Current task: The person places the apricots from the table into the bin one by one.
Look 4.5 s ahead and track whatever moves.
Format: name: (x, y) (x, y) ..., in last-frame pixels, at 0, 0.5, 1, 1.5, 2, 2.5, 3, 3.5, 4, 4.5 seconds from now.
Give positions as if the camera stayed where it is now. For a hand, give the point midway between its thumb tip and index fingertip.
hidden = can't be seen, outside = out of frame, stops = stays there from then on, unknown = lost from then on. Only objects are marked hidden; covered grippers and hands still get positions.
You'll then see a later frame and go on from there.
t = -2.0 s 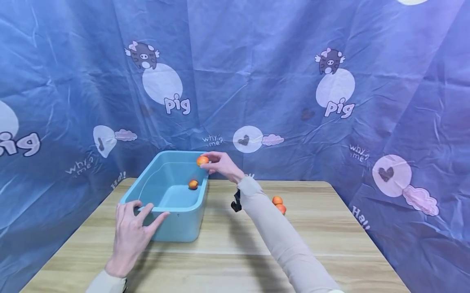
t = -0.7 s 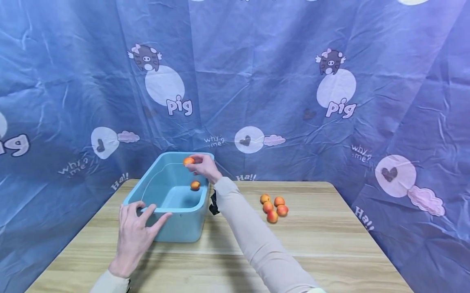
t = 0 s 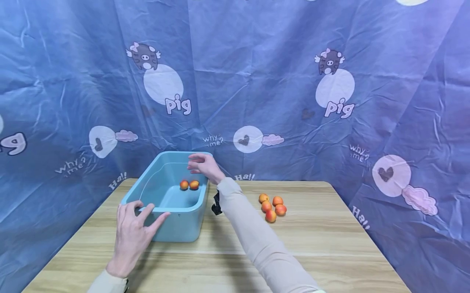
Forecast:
right hand: (191, 161) (203, 162) (219, 171) (236, 178) (251, 183) (267, 184) (277, 190) (286, 202) (283, 209) (283, 211)

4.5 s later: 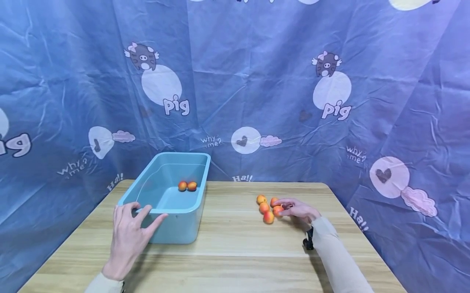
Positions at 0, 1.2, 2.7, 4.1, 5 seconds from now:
orange-red apricot: (278, 211) (283, 211) (269, 188) (234, 176) (216, 168)
right hand: (280, 211) (286, 212) (271, 188) (235, 175) (214, 168)

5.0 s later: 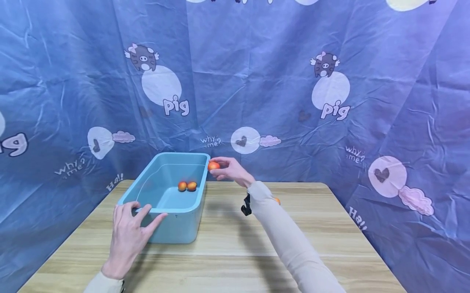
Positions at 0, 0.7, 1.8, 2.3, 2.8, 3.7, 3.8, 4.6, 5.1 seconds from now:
orange-red apricot: (214, 167) (189, 164) (185, 167) (186, 167) (175, 188) stops
right hand: (213, 168) (190, 165) (184, 168) (185, 167) (188, 165) (198, 167) (200, 168) (225, 177) (241, 181)

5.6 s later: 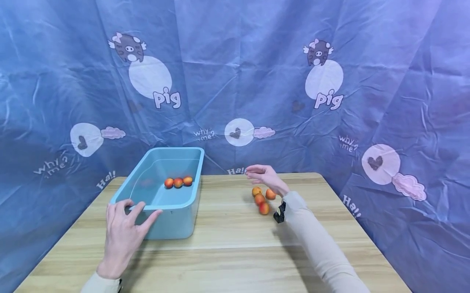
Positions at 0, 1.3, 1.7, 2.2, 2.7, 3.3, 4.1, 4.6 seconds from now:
orange-red apricot: (270, 194) (270, 194) (268, 193) (269, 194) (270, 191) (270, 186) (261, 181) (252, 178)
right hand: (252, 175) (272, 189) (271, 193) (272, 195) (273, 192) (273, 186) (264, 181) (254, 179)

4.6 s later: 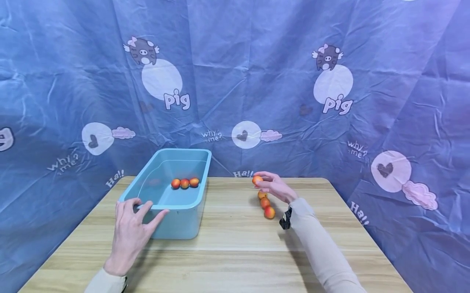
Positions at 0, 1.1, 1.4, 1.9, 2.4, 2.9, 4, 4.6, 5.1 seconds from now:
orange-red apricot: (258, 180) (235, 174) (230, 173) (219, 168) (209, 160) (197, 155) (182, 161) (176, 189) (176, 189)
right hand: (260, 182) (238, 175) (232, 174) (221, 169) (209, 161) (197, 156) (180, 160) (185, 158) (199, 157)

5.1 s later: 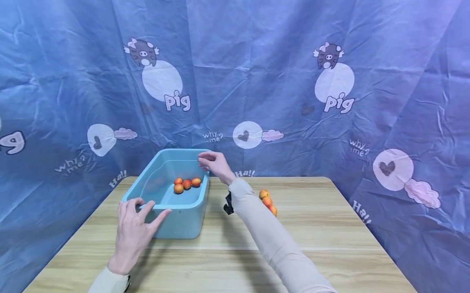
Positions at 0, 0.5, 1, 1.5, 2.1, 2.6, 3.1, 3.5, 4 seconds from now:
right hand: (201, 158) (210, 163) (225, 170) (239, 177) (257, 183) (270, 190) (279, 199) (277, 207) (278, 215)

